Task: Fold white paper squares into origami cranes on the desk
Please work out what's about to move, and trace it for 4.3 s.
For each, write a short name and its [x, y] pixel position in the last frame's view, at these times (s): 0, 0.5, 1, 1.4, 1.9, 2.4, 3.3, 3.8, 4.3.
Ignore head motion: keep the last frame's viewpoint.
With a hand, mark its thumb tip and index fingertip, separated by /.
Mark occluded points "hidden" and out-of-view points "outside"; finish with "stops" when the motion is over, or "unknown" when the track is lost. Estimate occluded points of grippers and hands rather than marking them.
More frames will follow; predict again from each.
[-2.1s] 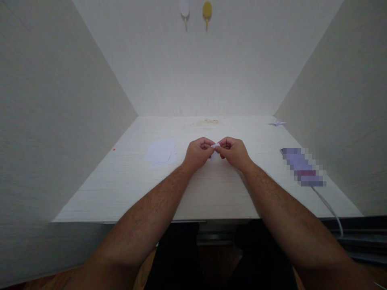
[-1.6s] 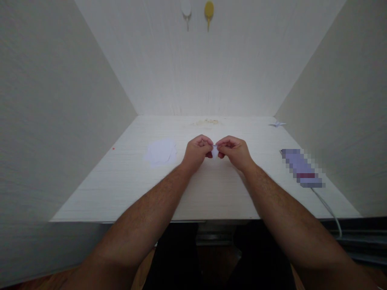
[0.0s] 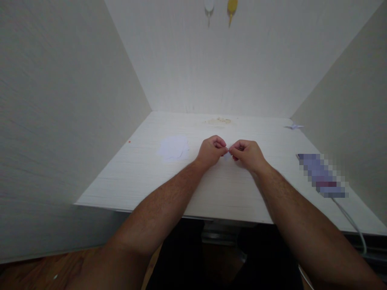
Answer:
left hand: [228, 150]/[224, 147] [229, 147]/[228, 149] [228, 147]/[228, 149] [229, 146]/[228, 148] [228, 146]/[230, 144] [229, 145]/[232, 143] stops
right hand: [229, 150]/[232, 152] [232, 146]/[234, 150] [230, 149]/[233, 153] [230, 147]/[234, 151] [229, 146]/[231, 143] [234, 141]/[236, 145] [231, 145]/[231, 142] stops

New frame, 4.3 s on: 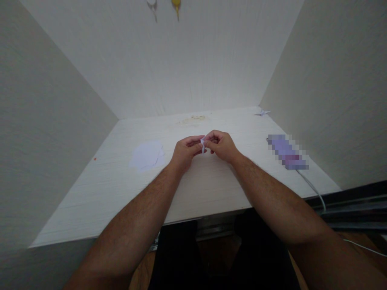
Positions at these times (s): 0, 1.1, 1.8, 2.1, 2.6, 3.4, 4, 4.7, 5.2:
left hand: [205, 145]/[205, 138] [203, 144]/[203, 133] [202, 146]/[201, 133] [202, 147]/[200, 136] [199, 140]/[196, 138] [198, 140]/[195, 138] [199, 137]/[201, 137] [195, 134]/[198, 130] [204, 144]/[200, 130]

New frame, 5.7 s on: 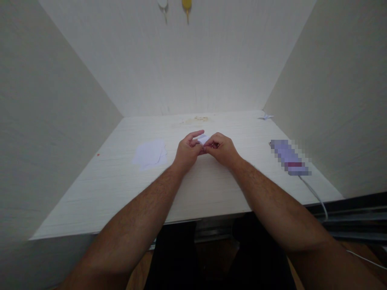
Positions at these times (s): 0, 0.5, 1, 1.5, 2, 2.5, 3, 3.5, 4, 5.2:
left hand: [205, 146]/[204, 131] [206, 147]/[207, 132] [203, 147]/[208, 134] [204, 149]/[207, 132] [202, 148]/[207, 135] [203, 152]/[209, 140] stops
right hand: [204, 148]/[206, 148] [206, 146]/[207, 147] [208, 147]/[208, 150] [208, 147]/[208, 148] [209, 147]/[210, 149] [209, 142]/[210, 140] [209, 143]/[209, 145] [210, 143]/[209, 144] [210, 147]/[210, 148] [211, 142]/[203, 140]

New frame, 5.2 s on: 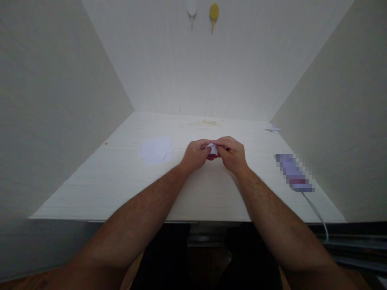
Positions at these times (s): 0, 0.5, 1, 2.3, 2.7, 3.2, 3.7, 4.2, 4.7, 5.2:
left hand: [212, 149]/[218, 145] [215, 143]/[215, 145] [216, 146]/[215, 145] [214, 146]/[213, 148] [214, 145]/[212, 148] [213, 144]/[213, 144] [211, 145]/[212, 140] [212, 151]/[211, 147] [212, 149]/[210, 146] [212, 147]/[209, 145]
right hand: [219, 146]/[211, 143] [220, 147]/[214, 143] [221, 146]/[219, 146] [219, 146]/[213, 146] [221, 146]/[212, 144] [221, 146]/[214, 142] [216, 150]/[218, 150] [215, 148]/[219, 149] [215, 147]/[218, 143] [216, 144]/[219, 141]

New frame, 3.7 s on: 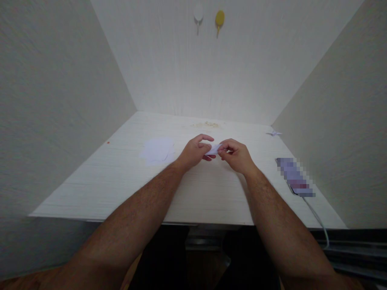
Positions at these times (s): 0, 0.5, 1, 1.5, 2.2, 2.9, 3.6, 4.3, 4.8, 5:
right hand: [219, 152]/[220, 152] [217, 150]/[221, 152] [217, 149]/[220, 146] [218, 146]/[221, 144] [223, 145]/[220, 141] [220, 145]/[220, 138] [219, 143]/[220, 143] stops

